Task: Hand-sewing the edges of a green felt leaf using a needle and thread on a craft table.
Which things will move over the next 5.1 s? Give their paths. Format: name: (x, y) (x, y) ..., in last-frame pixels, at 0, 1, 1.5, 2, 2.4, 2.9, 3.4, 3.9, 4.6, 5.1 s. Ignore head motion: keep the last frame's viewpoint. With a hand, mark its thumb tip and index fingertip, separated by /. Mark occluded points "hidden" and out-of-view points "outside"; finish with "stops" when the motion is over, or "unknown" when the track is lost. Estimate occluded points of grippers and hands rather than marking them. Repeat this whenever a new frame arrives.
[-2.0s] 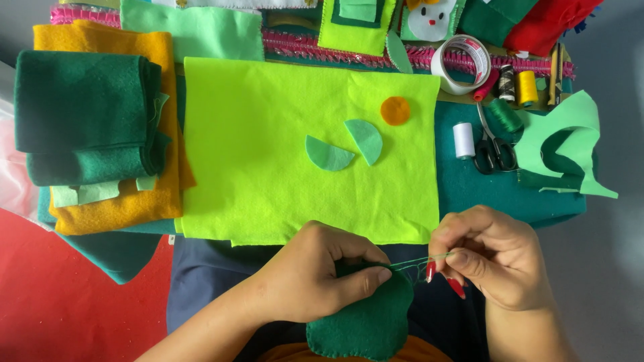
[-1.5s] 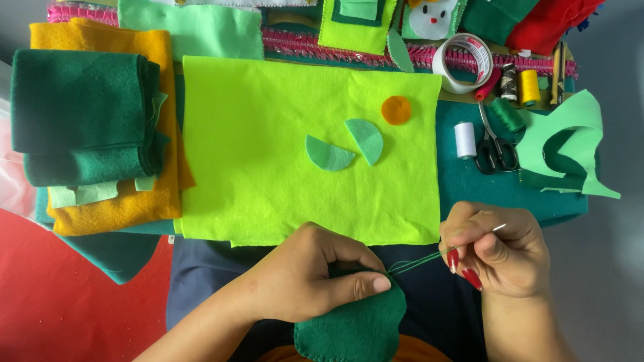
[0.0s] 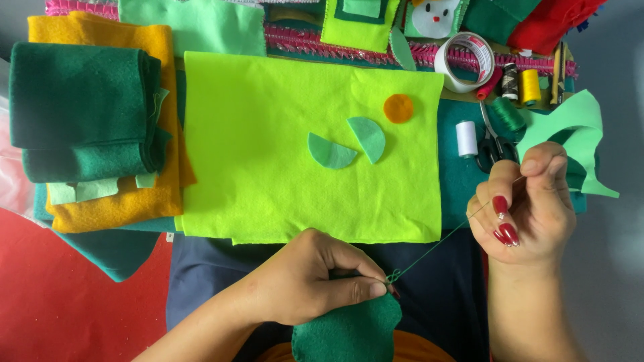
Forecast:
dark green felt leaf: (348, 328) (346, 329) (352, 318) (379, 242) (402, 238) (405, 243) (398, 243) (384, 273) (369, 306) (353, 324)
sewing needle with green thread: (521, 178) (580, 153) hidden hidden hidden (391, 267) (399, 284) (388, 290) (555, 249) (548, 223)
left hand: (382, 294)/(391, 290) (381, 299)/(392, 296) (380, 274)/(388, 275) (374, 229)/(373, 227) (379, 250)/(378, 247) (382, 254)/(381, 256) (377, 264)/(387, 258) (376, 253)/(392, 261) (376, 264)/(384, 265) (373, 277)/(380, 278)
right hand: (552, 160)/(533, 175) (615, 145)/(589, 152) (642, 202)/(619, 197) unknown

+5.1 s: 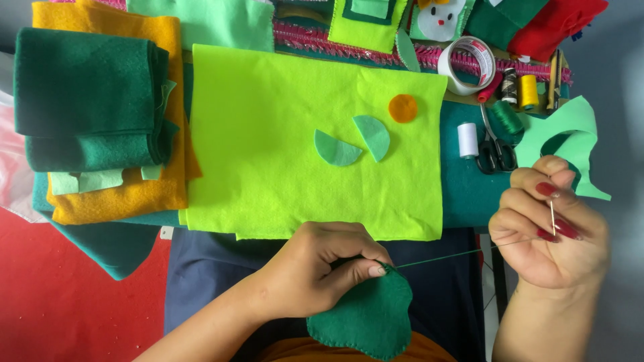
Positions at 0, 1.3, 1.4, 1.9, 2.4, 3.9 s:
dark green felt leaf: (364, 314) (347, 313) (349, 311) (351, 306) (351, 304) (360, 296)
sewing needle with green thread: (552, 217) (409, 249) (390, 258) (375, 247) (373, 253) (525, 207)
left hand: (385, 267)/(390, 269) (369, 266)/(378, 265) (363, 262)/(376, 260) (352, 256)/(357, 267) (356, 253)/(365, 260) (374, 264)/(377, 264)
right hand: (547, 192)/(564, 177) (415, 254)/(417, 236) (401, 262)/(401, 247) (397, 242)/(383, 238) (391, 245)/(382, 247) (518, 213)/(480, 220)

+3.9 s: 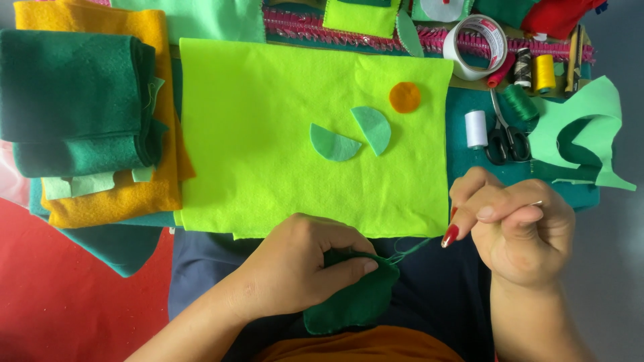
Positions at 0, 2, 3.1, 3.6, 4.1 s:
dark green felt leaf: (356, 299) (390, 232) (413, 248) (404, 269) (382, 310)
sewing needle with green thread: (534, 204) hidden hidden (396, 269) (377, 259)
left hand: (371, 265)/(375, 265) (379, 230)/(385, 209) (394, 258)/(408, 233) (390, 265)/(385, 254) (373, 250)/(365, 277)
right hand: (526, 211)/(485, 218) (447, 301)/(439, 285) (409, 279)/(401, 286) (398, 338)/(461, 260) (462, 206)/(426, 209)

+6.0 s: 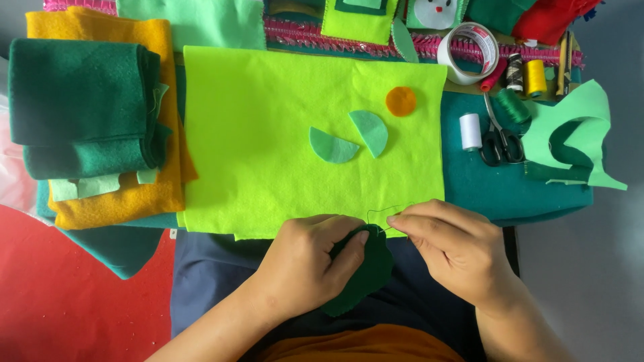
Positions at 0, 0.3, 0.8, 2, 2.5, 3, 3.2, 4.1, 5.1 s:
dark green felt leaf: (366, 274) (361, 284) (347, 312) (365, 269) (394, 229) (399, 225) (400, 225) (394, 229) (394, 229)
sewing needle with green thread: (384, 229) (384, 228) (377, 242) hidden (396, 245) (390, 246) (392, 245) hidden (394, 254)
left hand: (363, 237)/(353, 249) (364, 245)/(347, 259) (374, 266)/(358, 285) (372, 235)/(378, 231) (379, 240)/(385, 215) (378, 242)/(384, 218) (380, 244)/(384, 219) (375, 246)/(385, 227) (371, 248)/(384, 229)
right hand: (404, 221)/(394, 220) (400, 227)/(391, 226) (395, 241)/(377, 237) outside/(637, 282) (400, 256)/(395, 255) (396, 259)/(390, 257) (399, 259)/(393, 254) (391, 249)/(397, 252) (399, 268)/(401, 280)

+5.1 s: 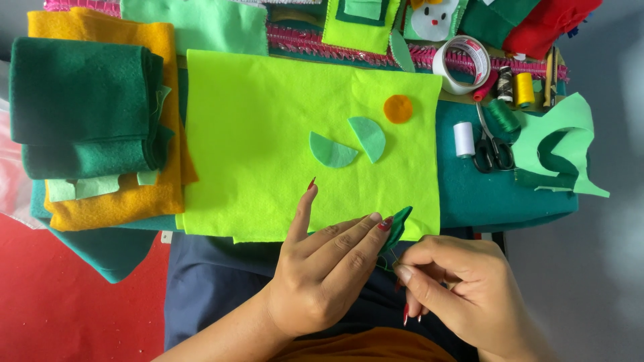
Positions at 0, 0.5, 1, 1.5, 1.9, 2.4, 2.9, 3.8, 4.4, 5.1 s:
dark green felt leaf: (395, 231) (394, 231) (395, 238) (399, 297) (393, 325) (371, 316) (359, 321) (346, 322) (340, 325) (341, 325)
sewing needle with green thread: (394, 256) (388, 257) (384, 246) (392, 261) (405, 257) (399, 247) (401, 271) (469, 226) (488, 206) (518, 194)
left hand: (374, 250)/(386, 231) (375, 256)/(385, 234) (373, 249)/(382, 236) (388, 278)/(396, 264) (394, 287)/(401, 280) (383, 267)/(390, 270) (381, 278)/(382, 286) (384, 279)/(396, 286) (380, 283)/(391, 292) (379, 281)/(391, 287)
right hand: (399, 270)/(401, 282) (391, 266)/(394, 273) (384, 286)/(420, 257) (402, 233)/(393, 241) (405, 246)/(404, 254) (417, 238)/(401, 237) (413, 269)/(404, 265) (459, 236)/(425, 241) (493, 201)/(471, 217) (526, 196)/(498, 194)

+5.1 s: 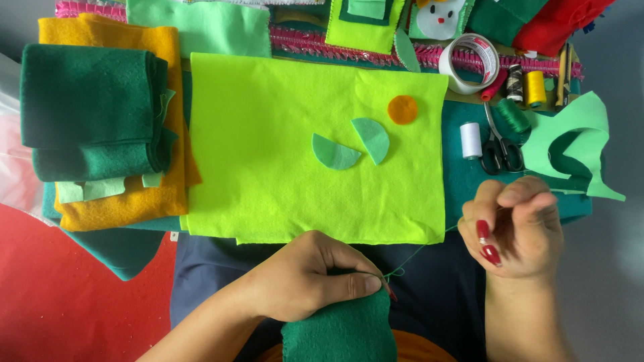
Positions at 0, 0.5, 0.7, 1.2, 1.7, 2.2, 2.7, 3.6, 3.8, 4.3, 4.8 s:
dark green felt leaf: (340, 330) (345, 322) (348, 319) (346, 314) (346, 307) (349, 303) (345, 308) (350, 308) (352, 309) (356, 309) (357, 311)
sewing needle with green thread: (523, 199) (439, 209) (433, 211) (399, 240) (392, 244) (387, 245) (396, 248) (392, 232) (384, 231) (381, 238) (382, 246)
left hand: (379, 287)/(391, 292) (375, 272)/(390, 277) (374, 270)/(390, 273) (370, 266)/(385, 261) (363, 255)/(377, 252) (365, 250)/(379, 247) (365, 258)/(379, 257) (367, 254)/(367, 257) (369, 253)/(370, 256) (371, 259)/(378, 255) (373, 260)/(380, 259)
right hand: (532, 201)/(503, 199) (445, 198)/(443, 150) (441, 211)/(445, 166) (411, 237)/(401, 235) (409, 240)/(402, 243) (403, 241)/(396, 247) (408, 247)/(400, 249) (404, 226)/(398, 231) (395, 225)/(391, 226) (390, 232)/(388, 235) (394, 235)/(391, 243)

